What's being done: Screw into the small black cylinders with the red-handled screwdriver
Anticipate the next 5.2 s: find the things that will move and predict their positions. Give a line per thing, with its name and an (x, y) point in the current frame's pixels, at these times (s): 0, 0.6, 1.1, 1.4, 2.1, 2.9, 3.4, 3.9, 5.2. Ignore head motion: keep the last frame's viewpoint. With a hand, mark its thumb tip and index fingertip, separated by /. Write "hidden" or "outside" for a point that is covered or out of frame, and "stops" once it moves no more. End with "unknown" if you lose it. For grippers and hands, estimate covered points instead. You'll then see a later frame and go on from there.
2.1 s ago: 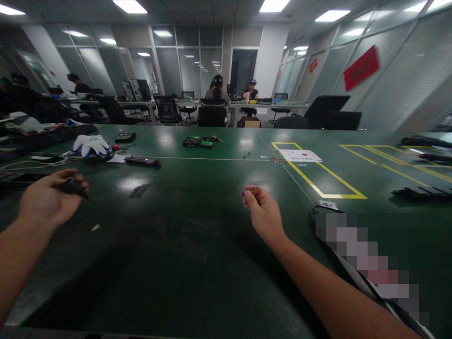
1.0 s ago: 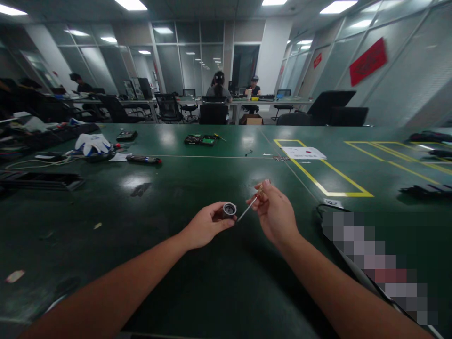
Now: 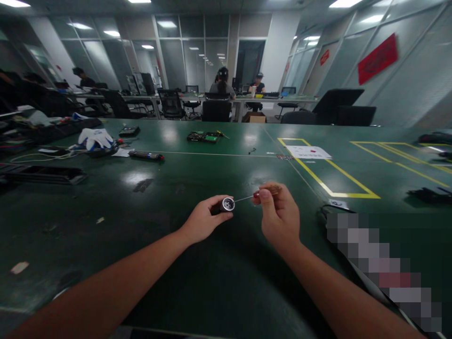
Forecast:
red-handled screwdriver: (256, 195) (253, 196) (252, 198) (251, 199) (250, 202) (250, 194) (248, 195) stops
small black cylinder with silver rim: (225, 205) (224, 206) (223, 204) (223, 204) (222, 203) (217, 201) (216, 204) (215, 204) (207, 202)
left hand: (233, 215)/(233, 199) (231, 215)/(232, 198) (230, 213)/(231, 197) (230, 212)/(231, 197) (226, 211)/(229, 195) (220, 208)/(224, 194) (220, 210)/(224, 198) (218, 210)/(222, 198) (216, 203)/(215, 204)
right hand: (263, 190)/(259, 189) (259, 193)/(256, 191) (258, 194)/(254, 194) (256, 193)/(253, 194) (257, 193)/(247, 203) (262, 183)/(258, 189) (255, 187)/(251, 192) (254, 188)/(250, 194) (252, 189)/(248, 195)

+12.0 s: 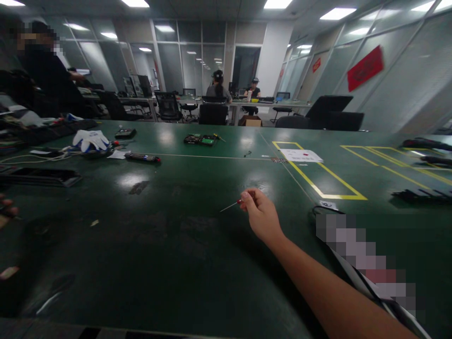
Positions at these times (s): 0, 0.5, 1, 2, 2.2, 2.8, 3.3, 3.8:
red-handled screwdriver: (240, 201) (240, 201) (240, 197) (252, 197) (248, 198) (242, 202) (245, 196) (241, 198)
small black cylinder with silver rim: hidden hidden (53, 186) (221, 211) (220, 210) (215, 205) (212, 202) (212, 207)
right hand: (243, 192)/(241, 198) (243, 192)/(241, 198) (240, 192)/(239, 194) (261, 186)/(256, 192) (255, 190)/(251, 194) (248, 194)/(242, 195) (252, 188)/(249, 194) (248, 191)/(243, 194)

